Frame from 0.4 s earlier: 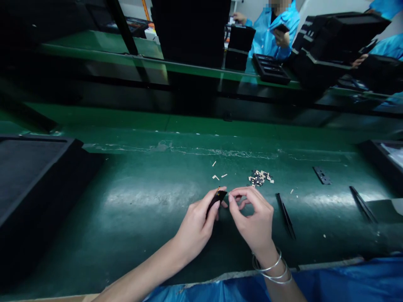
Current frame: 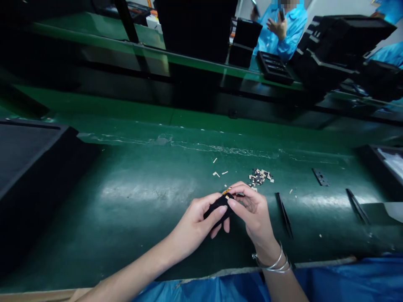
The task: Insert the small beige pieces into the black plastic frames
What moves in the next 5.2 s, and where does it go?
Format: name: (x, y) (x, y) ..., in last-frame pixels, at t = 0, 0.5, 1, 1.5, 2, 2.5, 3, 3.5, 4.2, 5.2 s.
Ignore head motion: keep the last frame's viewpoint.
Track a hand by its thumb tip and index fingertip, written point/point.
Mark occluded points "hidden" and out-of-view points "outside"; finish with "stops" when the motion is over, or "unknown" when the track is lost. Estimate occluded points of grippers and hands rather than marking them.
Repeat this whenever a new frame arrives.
black plastic frame: (219, 208) (219, 209) (219, 209) (222, 212) (219, 211) (217, 211) (220, 218) (218, 218) (218, 214) (220, 215)
black tweezers: (284, 214) (284, 214) (284, 214) (284, 214) (284, 214) (284, 214) (283, 206) (268, 228) (263, 224) (283, 208)
right hand: (230, 200)/(228, 197) (230, 197)/(228, 197) (229, 197)/(228, 200) (232, 198)/(231, 200) (230, 198)/(225, 191) (227, 197)/(220, 200) (287, 210)/(292, 214) (240, 212)/(251, 215) (236, 208)/(246, 210) (271, 199)/(273, 196)

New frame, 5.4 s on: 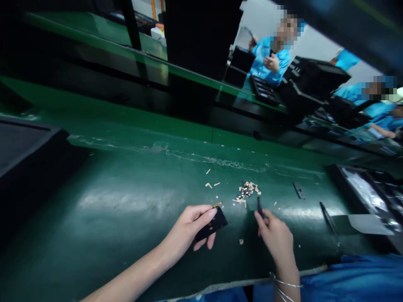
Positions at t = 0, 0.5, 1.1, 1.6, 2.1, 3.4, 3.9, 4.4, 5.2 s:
black plastic frame: (211, 224) (197, 201) (197, 193) (197, 201) (200, 209) (200, 212) (200, 211) (200, 212) (203, 210)
black tweezers: (260, 210) (249, 221) stops
black plastic frame: (257, 135) (257, 135) (245, 132) (201, 168) (202, 176) stops
small beige piece: (217, 205) (199, 185) (197, 177) (198, 180) (201, 188) (203, 189) (205, 190) (203, 190) hidden
left hand: (217, 209)/(216, 229) (205, 189)/(204, 202) (200, 182)/(204, 192) (198, 189)/(206, 200) (206, 197)/(215, 199) (205, 198)/(213, 209) (206, 200)/(216, 204) (206, 198)/(212, 211) (204, 193)/(217, 212)
right hand: (259, 211)/(259, 215) (264, 142)/(269, 143) (246, 137)/(249, 134) (211, 172)/(204, 162) (202, 191)/(200, 193) (209, 192)/(201, 196) (205, 195)/(201, 197) (204, 193)/(202, 197) (209, 194)/(204, 195)

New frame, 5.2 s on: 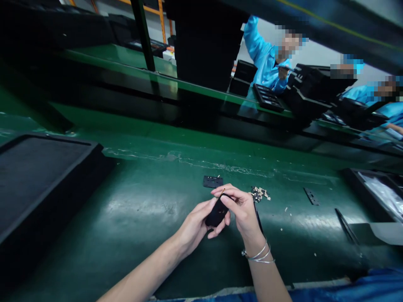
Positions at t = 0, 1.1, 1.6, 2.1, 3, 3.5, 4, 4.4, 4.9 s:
black plastic frame: (217, 212) (214, 206) (219, 213) (214, 210) (316, 200) (327, 205) (370, 195) hidden hidden
left hand: (217, 197)/(230, 214) (221, 211)/(219, 189) (222, 224)/(216, 200) (210, 194)/(223, 185) (238, 239)/(237, 235) (240, 239)/(239, 238) (239, 237)/(237, 238) (214, 155)/(214, 152) (218, 129)/(214, 126)
right hand: (221, 197)/(217, 198) (224, 204)/(217, 189) (232, 212)/(227, 200) (228, 197)/(227, 203) (335, 214)/(322, 217) (345, 213)/(328, 223) (351, 217)/(334, 224) (314, 202)/(308, 211) (289, 205)/(283, 212)

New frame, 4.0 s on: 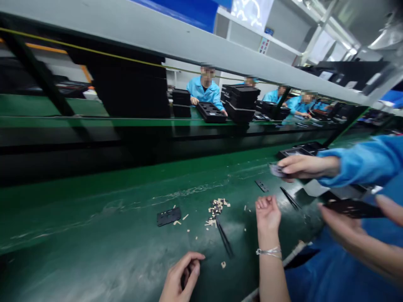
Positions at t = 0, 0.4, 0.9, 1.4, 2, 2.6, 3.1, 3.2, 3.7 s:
black plastic frame: hidden hidden (149, 154) (186, 223) (168, 248) (160, 268) (157, 285) stops
small beige piece: hidden hidden hidden hidden (206, 223) (209, 222) (180, 232) (174, 238) (173, 241)
left hand: (200, 263)/(203, 262) (158, 186)/(159, 183) (162, 156)/(158, 154) (182, 232)/(177, 210) (165, 234)/(170, 233) (167, 245)/(175, 246) (168, 240)/(173, 238) (170, 240)/(173, 245) (172, 240)/(175, 251)
right hand: (275, 192)/(269, 202) (252, 191)/(252, 201) (235, 204)/(233, 213) (208, 213)/(205, 211) (212, 209)/(210, 210) (215, 217)/(213, 220) (183, 231)/(185, 233) (176, 237)/(178, 240) (172, 243)/(174, 237)

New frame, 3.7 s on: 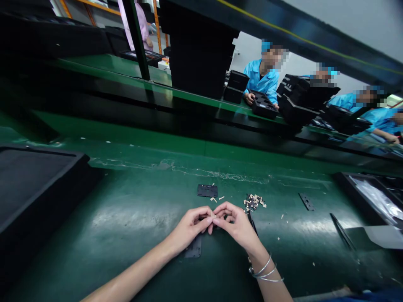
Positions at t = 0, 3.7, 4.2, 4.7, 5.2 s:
black plastic frame: (208, 190) (208, 190) (208, 190) (208, 190) (191, 183)
small beige piece: (213, 217) hidden (216, 203) (216, 203) (213, 200)
right hand: (213, 219)/(214, 214) outside (225, 215)/(216, 206) (228, 205)/(221, 197) (216, 200)/(217, 197)

